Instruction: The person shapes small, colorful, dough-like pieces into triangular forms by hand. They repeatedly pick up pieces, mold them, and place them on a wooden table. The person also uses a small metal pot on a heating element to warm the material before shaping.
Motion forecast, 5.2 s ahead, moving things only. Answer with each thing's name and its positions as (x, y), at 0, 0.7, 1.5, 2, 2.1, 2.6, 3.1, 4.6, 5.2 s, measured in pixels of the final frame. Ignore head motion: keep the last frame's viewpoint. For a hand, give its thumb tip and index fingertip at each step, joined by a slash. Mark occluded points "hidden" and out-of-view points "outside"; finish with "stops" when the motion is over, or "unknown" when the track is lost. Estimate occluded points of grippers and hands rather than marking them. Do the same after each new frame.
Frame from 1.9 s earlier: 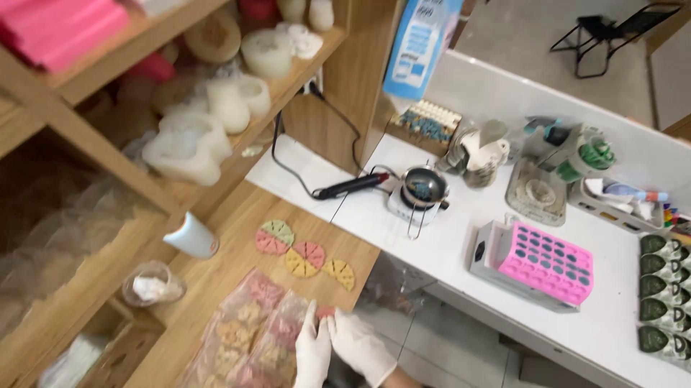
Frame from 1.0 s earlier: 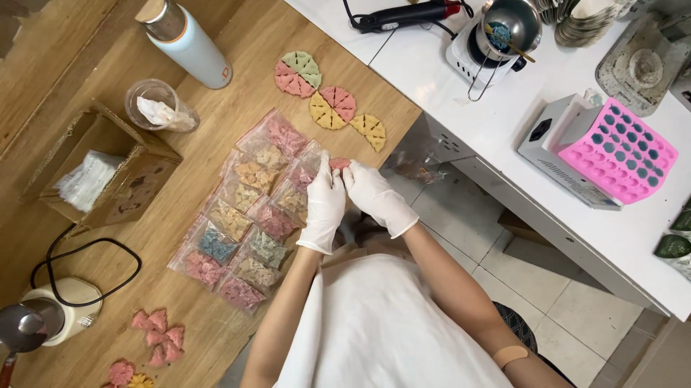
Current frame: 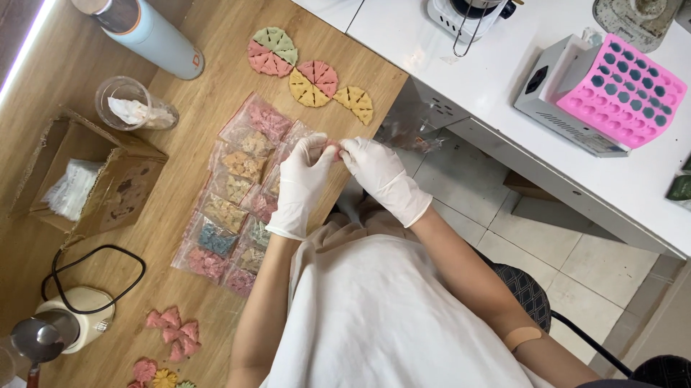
pink triangular wax piece: (334, 150) (337, 152) (335, 158) (338, 148) (338, 148) (349, 145) (359, 138) (365, 112) (365, 112)
clear triangular plastic mold: (329, 151) (334, 155) (330, 159) (334, 150) (334, 149) (308, 139) (291, 166) (315, 150) (413, 89)
left hand: (330, 148)/(325, 139) (325, 147)/(335, 148) (336, 162)/(335, 143) (341, 168)/(329, 128) (341, 167)/(336, 132) (310, 152)/(309, 128) (289, 177)/(290, 162) (326, 163)/(311, 130) (411, 91)/(406, 67)
right hand: (343, 154)/(346, 148) (351, 152)/(346, 142) (344, 169)/(347, 160) (351, 162)/(353, 152) (350, 161)/(353, 151) (362, 153)/(365, 148) (367, 138)/(372, 135) (339, 145)/(328, 130) (423, 93)/(425, 80)

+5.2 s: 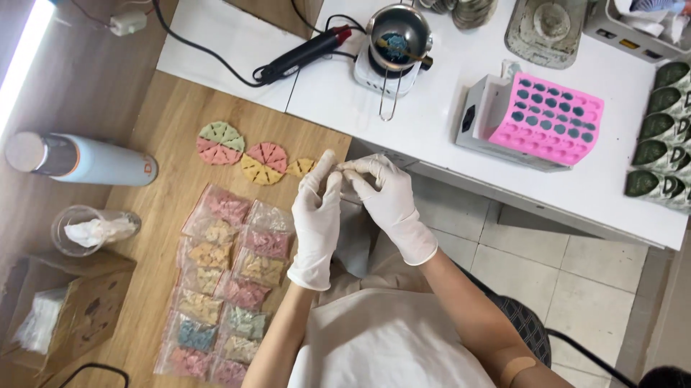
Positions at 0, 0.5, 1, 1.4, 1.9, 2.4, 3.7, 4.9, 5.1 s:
clear triangular plastic mold: (338, 176) (401, 62) (392, 43) (396, 32) (388, 39) (374, 38) (174, 366) outside outside
left hand: (336, 177)/(328, 156) (393, 61)/(384, 45) (379, 36)/(375, 28) (390, 33)/(388, 25) (375, 33)/(372, 25) (357, 39)/(361, 42) (193, 368)/(148, 353) outside outside
right hand: (348, 177)/(346, 167) (405, 60)/(403, 57) (408, 32)/(400, 25) (401, 29)/(399, 24) (405, 29)/(404, 24) (407, 35)/(403, 30) (212, 356)/(170, 337) outside (146, 338)/(107, 334)

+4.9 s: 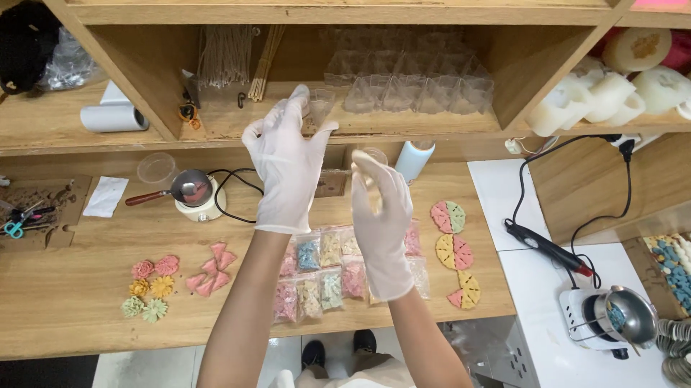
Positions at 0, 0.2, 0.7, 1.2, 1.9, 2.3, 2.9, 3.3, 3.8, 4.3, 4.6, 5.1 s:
clear triangular plastic mold: (317, 108) (326, 99) (325, 89) (326, 83) hidden hidden hidden hidden hidden hidden hidden hidden
pink triangular wax piece: (195, 282) (195, 282) (195, 282) (195, 282) (195, 282) (195, 282) (162, 230) (328, 277) (503, 338) (512, 296) (496, 279) (504, 272)
clear triangular plastic mold: (195, 282) (195, 282) (195, 282) (195, 282) (195, 282) (195, 282) (162, 230) (328, 277) (503, 338) (512, 296) (496, 279) (505, 274)
left hand: (335, 129)/(305, 92) (331, 126)/(302, 80) (322, 106)/(305, 93) (319, 102)/(307, 77) (220, 222)/(209, 216) (194, 245)/(185, 232) (200, 258)/(186, 242) (331, 297)/(322, 273) (457, 328)/(460, 313) (477, 295)/(476, 289) (475, 281)/(475, 277) (479, 275)/(486, 263)
right hand: (356, 179)/(361, 157) (387, 211)/(392, 189) (411, 229)/(411, 211) (373, 231)/(369, 215) (244, 293)/(250, 280) (195, 313)/(208, 306) (252, 286)/(258, 277) (332, 294)/(340, 281) (463, 336)/(470, 330) (481, 301)/(481, 305) (480, 289)/(482, 290) (484, 286)/(502, 283)

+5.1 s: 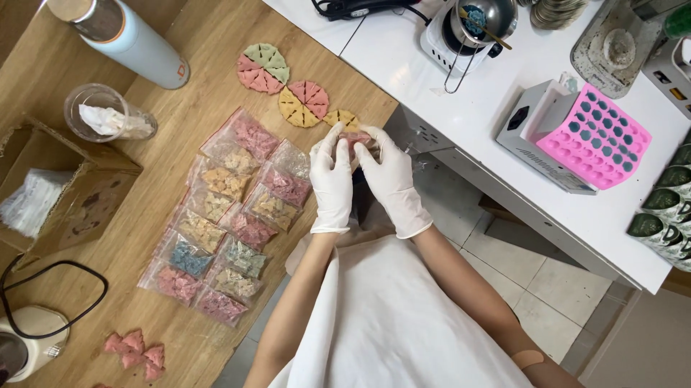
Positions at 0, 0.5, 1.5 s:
pink triangular wax piece: (353, 141) (370, 129) (344, 111)
clear triangular plastic mold: (356, 141) (373, 130) (356, 113)
left hand: (346, 144)/(340, 126) (358, 137)/(355, 121) (300, 84)/(344, 54)
right hand: (359, 147)/(368, 124) (375, 136)/(367, 127) (341, 151)/(344, 102)

